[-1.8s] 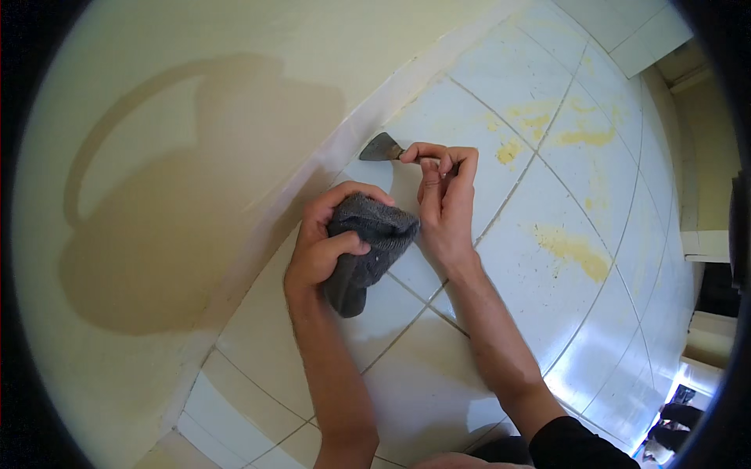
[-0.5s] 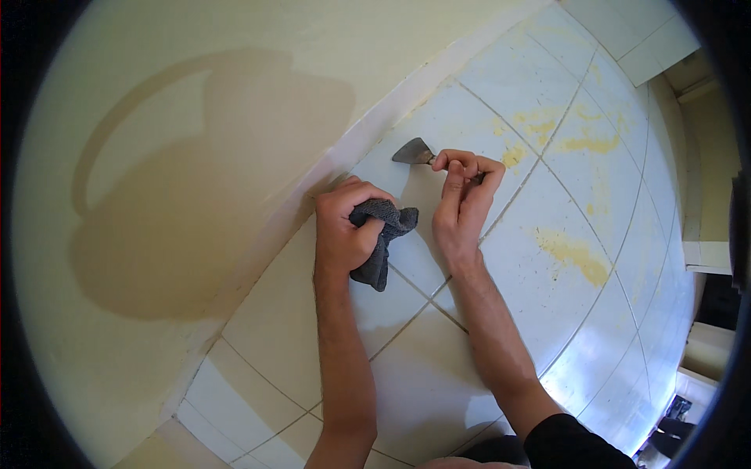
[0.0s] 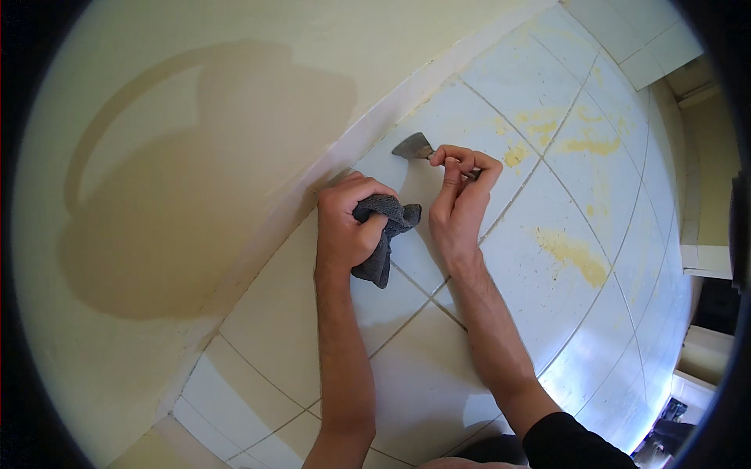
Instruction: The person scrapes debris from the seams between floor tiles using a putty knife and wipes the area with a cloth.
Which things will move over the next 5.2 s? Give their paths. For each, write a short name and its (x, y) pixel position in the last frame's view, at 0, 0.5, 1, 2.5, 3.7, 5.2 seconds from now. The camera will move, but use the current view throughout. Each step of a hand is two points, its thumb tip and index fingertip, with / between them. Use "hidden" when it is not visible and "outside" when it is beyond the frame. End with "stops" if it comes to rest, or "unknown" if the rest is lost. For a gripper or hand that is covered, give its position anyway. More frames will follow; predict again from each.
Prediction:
metal putty knife: (427, 151) (422, 151) (420, 150) (417, 141) (421, 142) (406, 147)
right hand: (452, 162)/(461, 162) (445, 164)/(455, 162) (454, 160)/(463, 158) (443, 157)/(451, 144) (436, 167)/(440, 150) (379, 201)/(390, 176)

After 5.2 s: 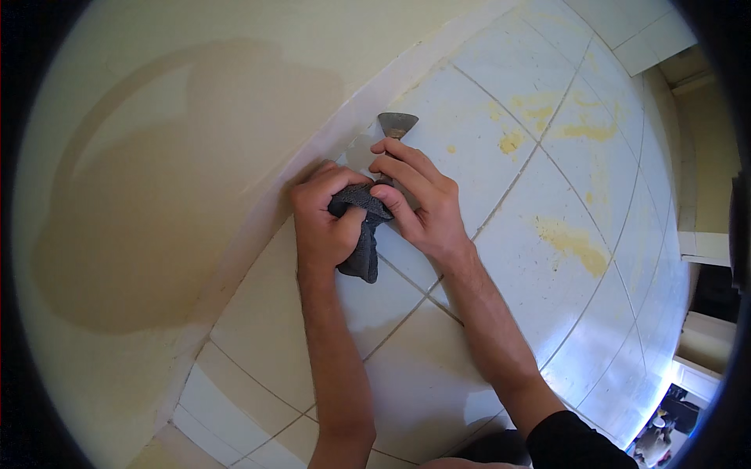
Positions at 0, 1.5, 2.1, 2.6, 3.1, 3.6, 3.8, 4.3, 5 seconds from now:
metal putty knife: (395, 135) (400, 129) (399, 132) (397, 133) (396, 134) (389, 140) (384, 144) (386, 148) (390, 141)
right hand: (369, 194)/(380, 166) (379, 180)/(384, 161) (386, 180)/(387, 165) (384, 184)/(385, 168) (380, 185)/(382, 168) (376, 197)/(378, 173) (370, 204)/(374, 179) (362, 212)/(366, 187) (362, 204)/(361, 179)

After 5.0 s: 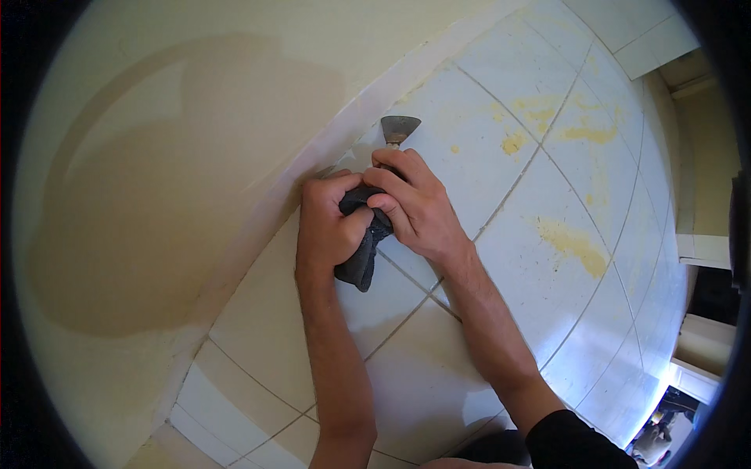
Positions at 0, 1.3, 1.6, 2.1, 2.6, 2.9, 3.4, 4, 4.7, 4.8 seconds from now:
metal putty knife: (395, 140) (383, 150) (381, 150) (384, 155) (391, 148) (385, 153) (388, 151) (390, 145) (388, 151) (390, 142)
left hand: (365, 210)/(366, 195) (370, 212)/(373, 197) (383, 211)/(372, 201) (367, 216)/(373, 201) stops
right hand: (367, 202)/(365, 177) (360, 208)/(362, 185) (358, 216)/(358, 190) (368, 213)/(367, 189) (366, 207)/(366, 185) (362, 212)/(361, 190) (368, 209)/(369, 186) (365, 201)/(368, 182) (365, 210)/(367, 190) (363, 202)/(368, 184)

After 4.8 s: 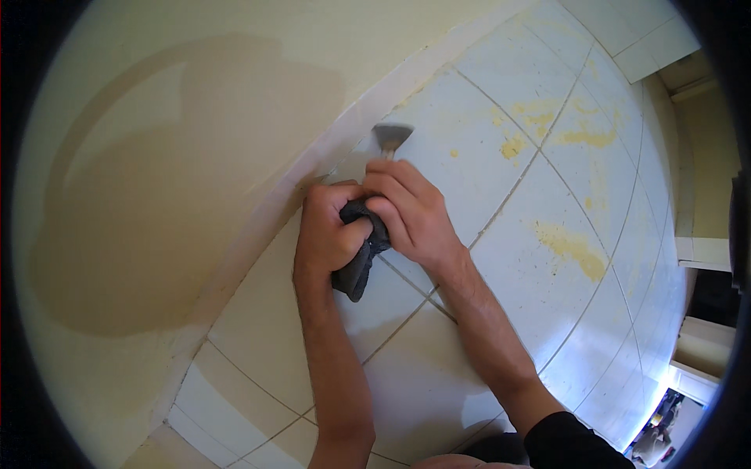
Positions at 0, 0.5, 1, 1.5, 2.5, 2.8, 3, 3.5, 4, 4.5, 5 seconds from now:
metal putty knife: (390, 147) (389, 156) (397, 147) (393, 154) (401, 137) (401, 136) (404, 133) (409, 128) stops
right hand: (362, 206)/(368, 188) (366, 207)/(370, 185) (375, 196)/(378, 181) (378, 203)/(380, 191) (382, 184)/(389, 165) (379, 184)/(388, 170) (382, 182)/(390, 168) (383, 176)/(392, 162) stops

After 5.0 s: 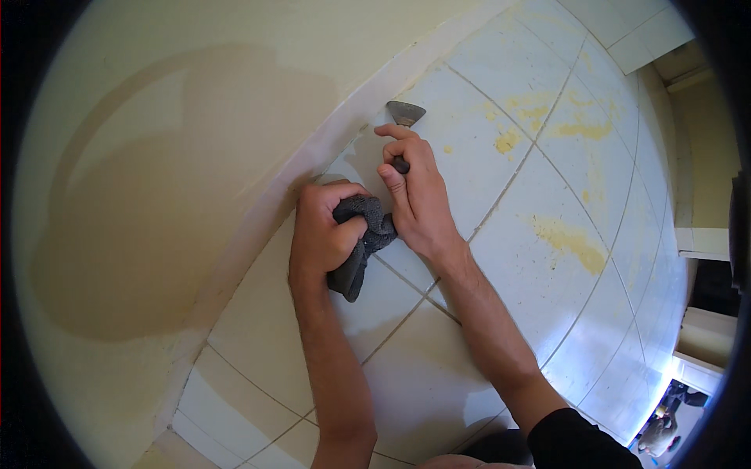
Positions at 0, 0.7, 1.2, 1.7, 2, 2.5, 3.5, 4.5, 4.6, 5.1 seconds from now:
metal putty knife: (404, 122) (414, 130) (414, 120) (404, 124) (406, 125) (416, 128) (418, 126) (411, 128) (411, 118) (413, 120)
right hand: (377, 170)/(387, 157) (386, 167)/(396, 158) (389, 160)/(397, 148) (383, 166)/(388, 155) (396, 160)/(394, 153) (401, 160)/(400, 152) (403, 158)/(402, 153) stops

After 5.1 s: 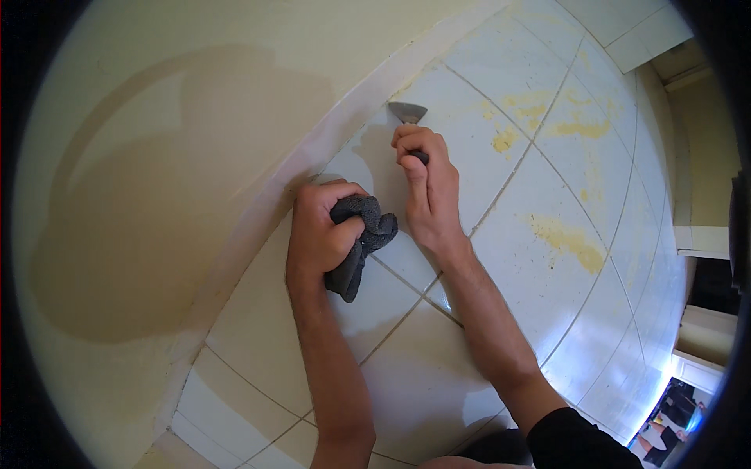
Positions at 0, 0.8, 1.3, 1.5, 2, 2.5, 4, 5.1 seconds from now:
metal putty knife: (410, 120) (465, 127) (496, 143) (492, 134) (464, 148) (462, 157) (516, 148) (504, 152)
dark gray cloth: (361, 238) (362, 239) (364, 238) (362, 237) (349, 243) (349, 223) (369, 147) (343, 234)
left hand: (357, 227)/(358, 209) (356, 222)/(365, 206) (354, 221)/(363, 202) (354, 220)/(362, 200) (340, 235)/(354, 215) (347, 222)/(354, 202) (422, 129)/(423, 104) (335, 199)/(344, 172)
right hand: (399, 153)/(399, 152) (462, 182)/(464, 173) (513, 184)/(519, 179) (513, 175)/(518, 167) (506, 165)/(521, 164) (501, 160)/(520, 160) (557, 177)/(565, 183) (552, 166)/(559, 164)

